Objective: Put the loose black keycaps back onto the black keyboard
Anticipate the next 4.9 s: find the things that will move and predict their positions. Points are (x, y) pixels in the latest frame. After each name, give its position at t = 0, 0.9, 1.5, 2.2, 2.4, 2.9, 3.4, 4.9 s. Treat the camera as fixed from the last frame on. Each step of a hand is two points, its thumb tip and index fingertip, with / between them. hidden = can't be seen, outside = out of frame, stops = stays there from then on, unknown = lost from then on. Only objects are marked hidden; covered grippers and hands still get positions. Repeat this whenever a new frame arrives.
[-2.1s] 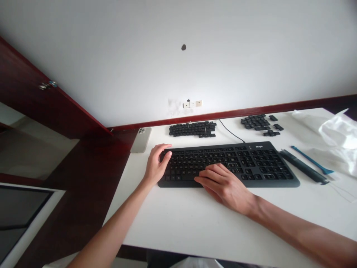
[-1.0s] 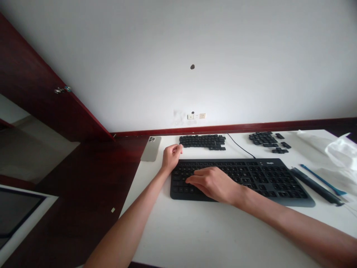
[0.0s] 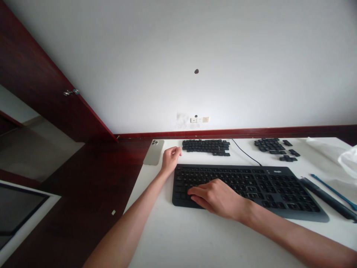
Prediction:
small black keycap: (215, 154) (215, 154) (215, 154) (215, 154) (213, 158) (212, 158) (236, 183) (234, 200)
left hand: (182, 148)/(180, 157) (181, 149)/(180, 152) (180, 154)/(184, 154) (180, 153)/(183, 154) (180, 153)/(183, 154) (180, 153)/(183, 154) (180, 153)/(183, 154) (186, 156)/(189, 158)

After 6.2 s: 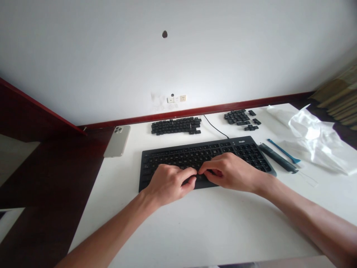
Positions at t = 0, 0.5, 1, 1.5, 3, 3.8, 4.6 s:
small black keycap: (191, 132) (191, 132) (191, 132) (191, 132) (210, 159) (212, 165) (208, 176)
left hand: (192, 177)/(195, 176) (160, 146)/(161, 148) (152, 138)/(153, 141) stops
right hand: (209, 172)/(201, 176) (208, 174)/(198, 179) (207, 175)/(197, 178) (209, 146)/(204, 145) (211, 161)/(208, 157) (214, 164)/(212, 166) (212, 178)/(207, 179)

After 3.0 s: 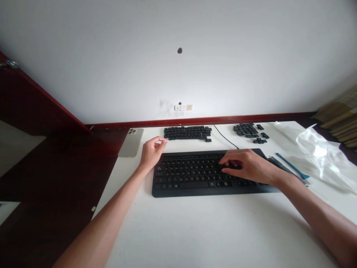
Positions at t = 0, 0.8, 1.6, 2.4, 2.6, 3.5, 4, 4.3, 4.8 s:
small black keycap: (223, 166) (225, 172) (221, 183) stops
wider black keycap: (208, 140) (208, 140) (208, 140) (208, 140) (208, 140) (208, 140) (208, 140) (206, 142) (224, 156)
right hand: (223, 168)/(220, 165) (227, 172)/(224, 174) (225, 185)/(220, 185) (233, 198)/(231, 208) (224, 189)/(226, 198) (216, 169)/(211, 162) (215, 141)/(210, 140) (209, 143)/(207, 143) (224, 161)/(219, 154)

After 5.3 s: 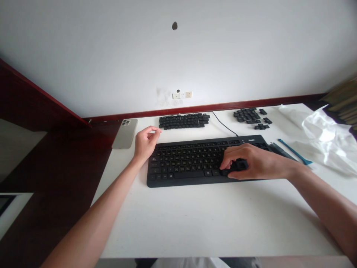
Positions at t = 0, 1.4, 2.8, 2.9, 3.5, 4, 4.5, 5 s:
left hand: (161, 131)/(162, 135) (161, 133)/(162, 136) (160, 133)/(162, 136) (160, 133)/(162, 136) (160, 133)/(161, 137) (156, 130)/(159, 133) (152, 127)/(155, 131) (154, 128)/(156, 132)
right hand: (230, 175)/(222, 172) (220, 171)/(224, 170) (218, 173)/(234, 163) (218, 173)/(233, 163) (191, 174)/(197, 166) (161, 174)/(164, 166) (174, 134)/(167, 124) (174, 136)/(166, 126)

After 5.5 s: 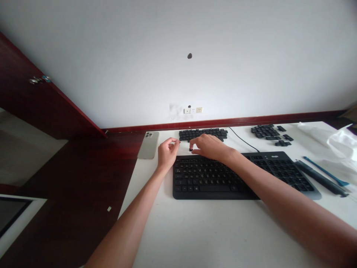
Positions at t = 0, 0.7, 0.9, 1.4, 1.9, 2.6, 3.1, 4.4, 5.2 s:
small black keycap: (191, 150) (197, 164) (203, 177) (202, 175) (202, 182) (200, 182) (198, 182) (189, 182) (189, 182)
right hand: (194, 150)/(191, 148) (198, 166)/(194, 164) (205, 175)/(202, 178) (205, 176)/(202, 180) (205, 183)/(202, 185) (212, 188)/(211, 196) (211, 191)/(208, 198) (217, 155)/(211, 156) (195, 143)/(191, 140)

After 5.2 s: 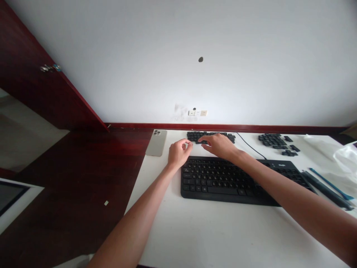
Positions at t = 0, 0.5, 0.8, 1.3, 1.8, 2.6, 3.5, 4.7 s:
small black keycap: (198, 142) (198, 149) (209, 152) hidden hidden hidden hidden hidden
left hand: (191, 144)/(191, 148) (191, 145)/(191, 148) (191, 144)/(191, 149) (194, 146)/(193, 150) (207, 187)/(210, 178) (206, 198)/(209, 180) (206, 198)/(208, 180) (206, 198)/(208, 183)
right hand: (204, 144)/(199, 142) (200, 149)/(197, 148) (210, 152)/(206, 152) outside (216, 254)/(210, 259) (213, 256)/(206, 256) (210, 252)/(206, 258) (217, 242)/(206, 245)

